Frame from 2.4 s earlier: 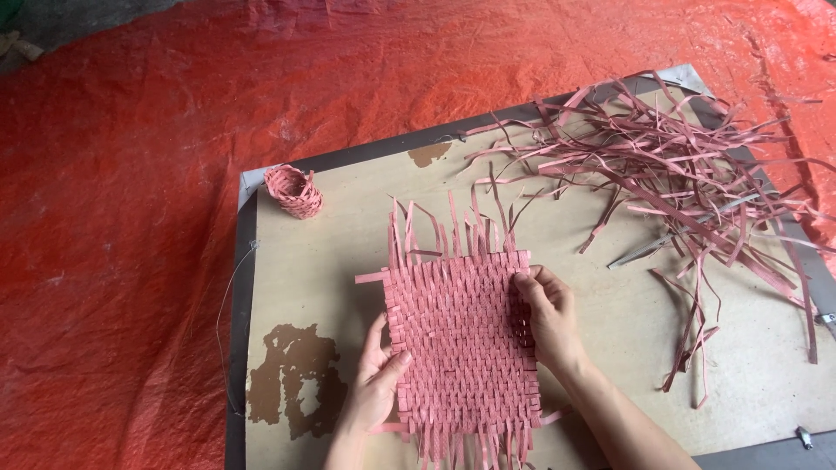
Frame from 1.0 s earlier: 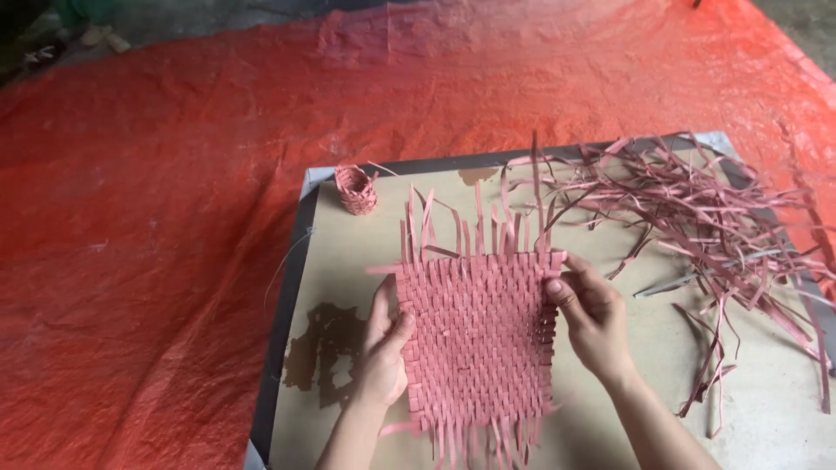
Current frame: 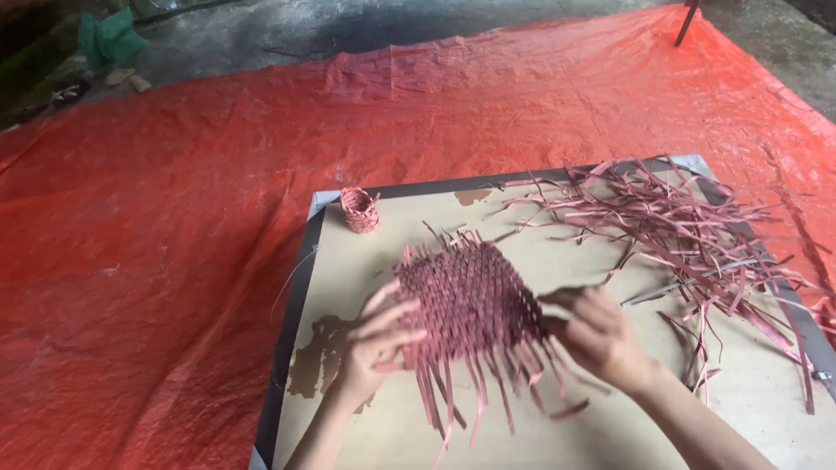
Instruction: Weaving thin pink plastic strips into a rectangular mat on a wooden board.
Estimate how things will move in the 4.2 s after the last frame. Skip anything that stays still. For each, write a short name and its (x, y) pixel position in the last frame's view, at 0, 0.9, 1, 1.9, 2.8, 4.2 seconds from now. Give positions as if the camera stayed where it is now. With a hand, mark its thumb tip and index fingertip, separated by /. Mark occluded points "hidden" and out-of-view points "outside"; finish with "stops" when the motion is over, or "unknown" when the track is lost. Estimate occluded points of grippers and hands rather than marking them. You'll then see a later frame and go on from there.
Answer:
pink woven mat: (466, 304) (464, 327) stops
left hand: (413, 346)/(423, 329) (388, 412)/(414, 394) (395, 413)/(417, 392) (411, 399)/(426, 371) (406, 393)/(419, 364) (435, 390)/(428, 390)
right hand: (550, 329)/(546, 320) (560, 386)/(533, 367) (559, 385)/(531, 366) (545, 384)/(533, 374) (545, 373)/(535, 365) (542, 364)/(535, 356)

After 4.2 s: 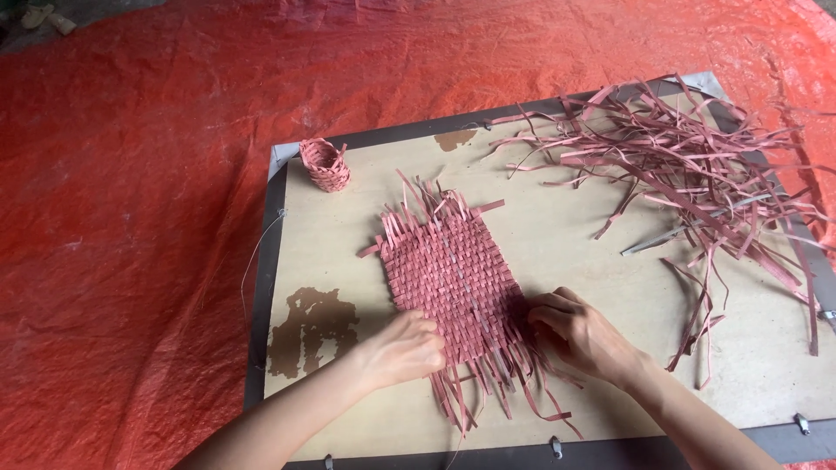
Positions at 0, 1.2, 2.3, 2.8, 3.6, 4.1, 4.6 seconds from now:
right hand: (536, 328)/(529, 320) (512, 335)/(512, 327) (450, 432)/(444, 386) (448, 373)/(426, 356) (433, 401)/(423, 390) (434, 409)/(436, 391) (429, 343)/(428, 350)

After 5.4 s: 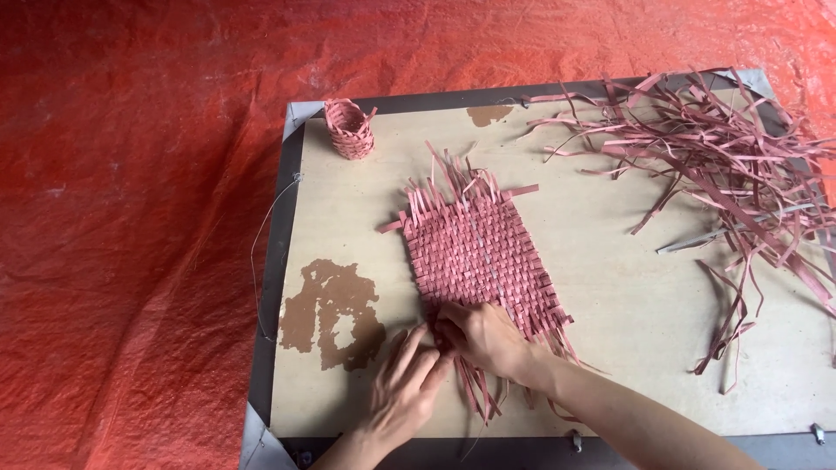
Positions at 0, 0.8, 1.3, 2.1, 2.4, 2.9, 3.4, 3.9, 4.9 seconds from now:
left hand: (435, 365)/(452, 351) (432, 385)/(442, 355) (430, 392)/(443, 360) (441, 401)/(445, 366) (433, 397)/(440, 365) (438, 396)/(443, 362) (439, 377)/(445, 355) (450, 374)/(447, 361) (448, 359)/(443, 359)
right hand: (443, 319)/(444, 327) (450, 330)/(435, 331) (437, 342)/(441, 356) (443, 351)/(447, 362) (441, 347)/(447, 364) (449, 347)/(436, 339) (445, 343)/(438, 339) (445, 345)/(434, 336) (452, 343)/(451, 345)

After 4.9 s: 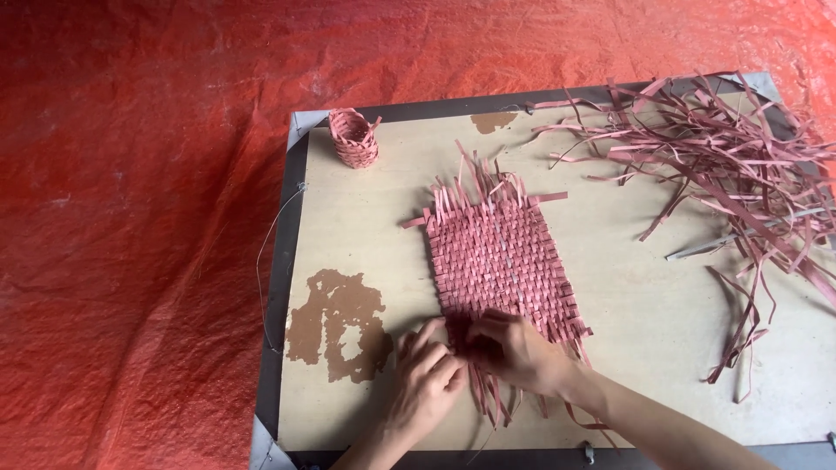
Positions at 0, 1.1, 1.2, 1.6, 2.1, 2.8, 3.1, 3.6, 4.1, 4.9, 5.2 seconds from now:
pink woven mat: (503, 277) (532, 279) (514, 291) (499, 296) (502, 296) (503, 294) (501, 294) (506, 294) (500, 295) stops
left hand: (461, 363)/(456, 363) (526, 359)/(533, 351) (523, 369)/(531, 361) (533, 372)/(529, 360) (532, 369)/(536, 361) (536, 364)/(537, 359) (537, 361)/(538, 357) (539, 361)/(545, 355) (534, 361)/(545, 353) (531, 358)/(545, 349) (535, 364)/(541, 354)
right hand: (466, 347)/(464, 349) (577, 371)/(568, 361) (579, 369)/(568, 360) (577, 371)/(563, 357) (582, 365)/(559, 357) (579, 370)/(560, 355) (579, 363)/(557, 350) (579, 366)/(579, 359) (567, 359)/(566, 350) (564, 365)/(544, 345) (567, 359)/(560, 360)

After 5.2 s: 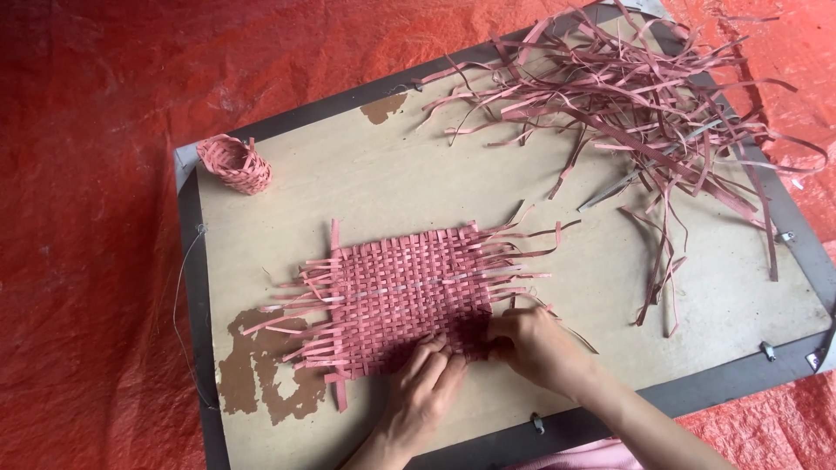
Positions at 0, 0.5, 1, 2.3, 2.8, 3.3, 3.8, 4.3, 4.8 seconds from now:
left hand: (460, 364)/(462, 353) (462, 363)/(471, 342) (450, 366)/(471, 348) (481, 361)/(470, 339) (474, 360)/(468, 343) (472, 346)/(477, 333) (495, 362)/(492, 351) (489, 336)/(487, 336) (484, 331)/(487, 332)

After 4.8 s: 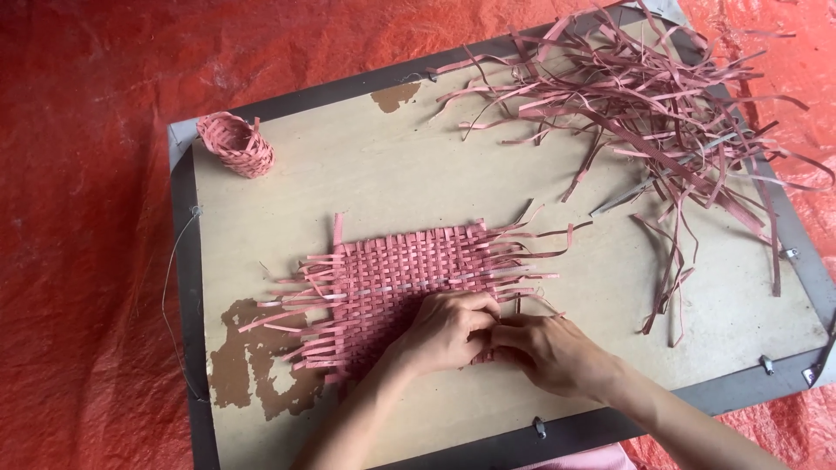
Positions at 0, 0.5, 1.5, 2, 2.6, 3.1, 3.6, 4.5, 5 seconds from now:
left hand: (494, 331)/(497, 332) (486, 334)/(497, 332) (491, 333)/(492, 336) (488, 330)/(492, 333) (490, 331)/(496, 335) (489, 332)/(490, 334) (478, 339)/(479, 332) (484, 357)/(480, 352) (477, 360)/(472, 360)
right hand: (493, 350)/(493, 351) (502, 349)/(510, 348) (494, 352)/(497, 352) (490, 363)/(493, 351) (490, 358)/(502, 354) (497, 347)/(508, 346) (501, 337)/(500, 330) (512, 339)/(508, 339) (509, 348)/(497, 331)

